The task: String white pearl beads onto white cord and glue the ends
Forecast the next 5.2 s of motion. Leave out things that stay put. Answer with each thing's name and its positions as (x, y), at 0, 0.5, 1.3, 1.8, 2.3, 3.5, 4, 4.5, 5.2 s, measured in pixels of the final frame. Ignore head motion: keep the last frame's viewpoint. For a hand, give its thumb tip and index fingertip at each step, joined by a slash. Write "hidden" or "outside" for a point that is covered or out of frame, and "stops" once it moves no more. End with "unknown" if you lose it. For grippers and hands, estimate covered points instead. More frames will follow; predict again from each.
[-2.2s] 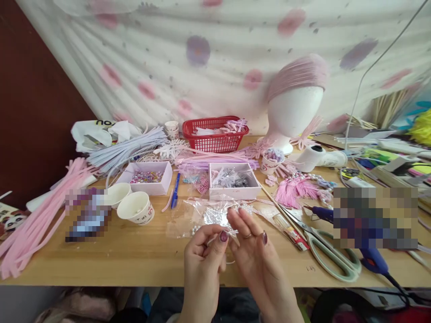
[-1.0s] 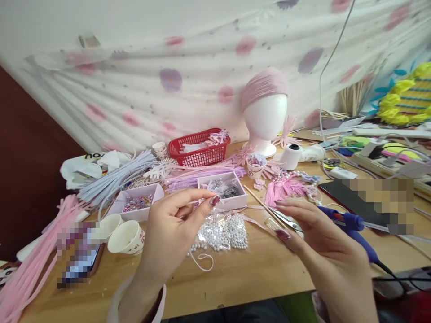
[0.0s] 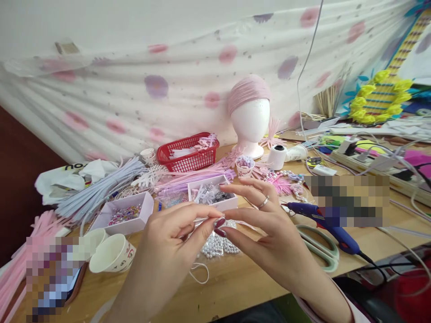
white cord: (199, 270) (200, 268) (192, 270) (196, 268) (202, 268) (197, 268) (200, 272) (200, 275) (205, 257)
left hand: (212, 217)/(223, 221) (211, 217)/(221, 222) (195, 225)/(200, 229) (199, 227)/(201, 231) (210, 227)/(211, 230) (203, 229)/(203, 231) (204, 233)/(203, 234) (206, 235)/(206, 239) (217, 247)/(220, 254)
right hand: (222, 223)/(218, 222) (222, 220)/(218, 226) (245, 227)/(239, 202) (246, 223)/(236, 226) (240, 222)/(239, 227) unknown

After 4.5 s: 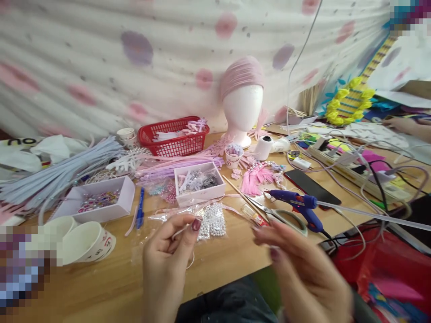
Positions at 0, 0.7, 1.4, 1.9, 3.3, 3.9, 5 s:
white cord: (190, 258) (196, 241) (191, 247) (181, 263) (165, 266) (170, 268) (173, 265)
left hand: (197, 220)/(196, 223) (210, 231)/(211, 238) (205, 235)/(206, 243) (178, 232)/(181, 237) (178, 250)/(183, 261) (156, 254)/(162, 261) (166, 236)/(161, 223)

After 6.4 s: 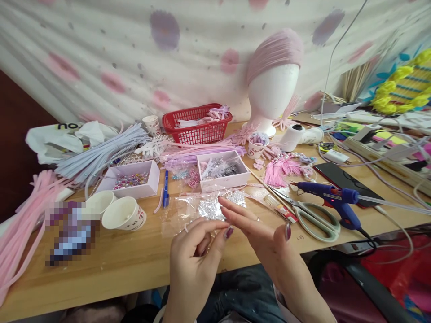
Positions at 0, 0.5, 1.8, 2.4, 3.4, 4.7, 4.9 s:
white cord: (187, 230) (191, 232) (196, 230) (196, 229) (222, 224) (234, 241) (236, 242)
left hand: (226, 228)/(231, 231) (219, 228)/(230, 224) (227, 235)/(238, 232) (223, 235)/(230, 250) (241, 253)/(244, 253) (222, 221)/(233, 224) (225, 225)/(238, 228)

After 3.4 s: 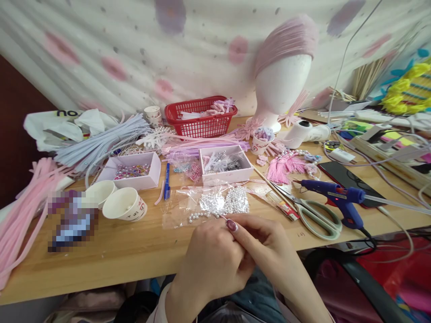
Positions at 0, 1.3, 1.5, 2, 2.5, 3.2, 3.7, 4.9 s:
white cord: (224, 218) (236, 235) (239, 236) (244, 225) (243, 223) (234, 227) (172, 209) (231, 233)
left hand: (242, 247)/(245, 247) (224, 215)/(236, 219) (228, 219)/(240, 223) (231, 221)/(243, 221) (228, 209)/(241, 206) (220, 218)/(230, 217) (172, 214)/(181, 210) (206, 211)/(207, 215)
right hand: (226, 224)/(217, 221) (243, 212)/(235, 206) (241, 212)/(236, 219) (247, 218)/(242, 226) (244, 209)/(239, 214) (234, 220)/(233, 224) (314, 176)/(316, 178) (347, 197)/(329, 185)

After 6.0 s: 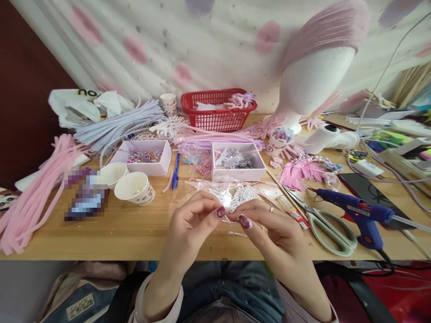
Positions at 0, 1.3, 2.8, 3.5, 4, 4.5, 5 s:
white cord: (234, 228) (212, 231) (228, 229) (224, 228) (226, 239) (234, 231) (239, 225)
left hand: (222, 206)/(226, 217) (192, 202)/(195, 204) (222, 217)/(217, 205) (218, 212)/(202, 208) (221, 212)/(211, 211) (229, 196)/(214, 202) (206, 185)/(195, 189)
right hand: (240, 218)/(230, 221) (276, 216)/(269, 198) (234, 214)/(227, 215) (238, 213)/(232, 213) (240, 211)/(237, 219) (253, 197)/(262, 224) (267, 176)/(260, 186)

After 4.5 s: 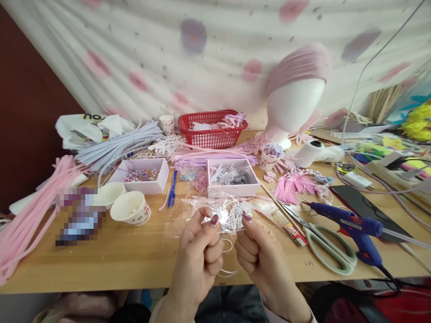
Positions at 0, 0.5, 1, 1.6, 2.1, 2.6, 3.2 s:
white cord: (228, 251) (232, 245) (222, 223) (228, 233) (244, 245) (230, 231) (226, 222)
left hand: (221, 214)/(208, 220) (199, 204)/(189, 207) (210, 214)/(206, 218) (220, 229)/(229, 240) (233, 247)/(236, 251) (224, 220)/(227, 232) (225, 211)/(226, 221)
right hand: (244, 215)/(256, 242) (258, 193)/(253, 203) (230, 226)/(218, 226) (223, 244)/(224, 248) (223, 263)/(231, 264) (233, 225)/(233, 239) (230, 220)/(226, 230)

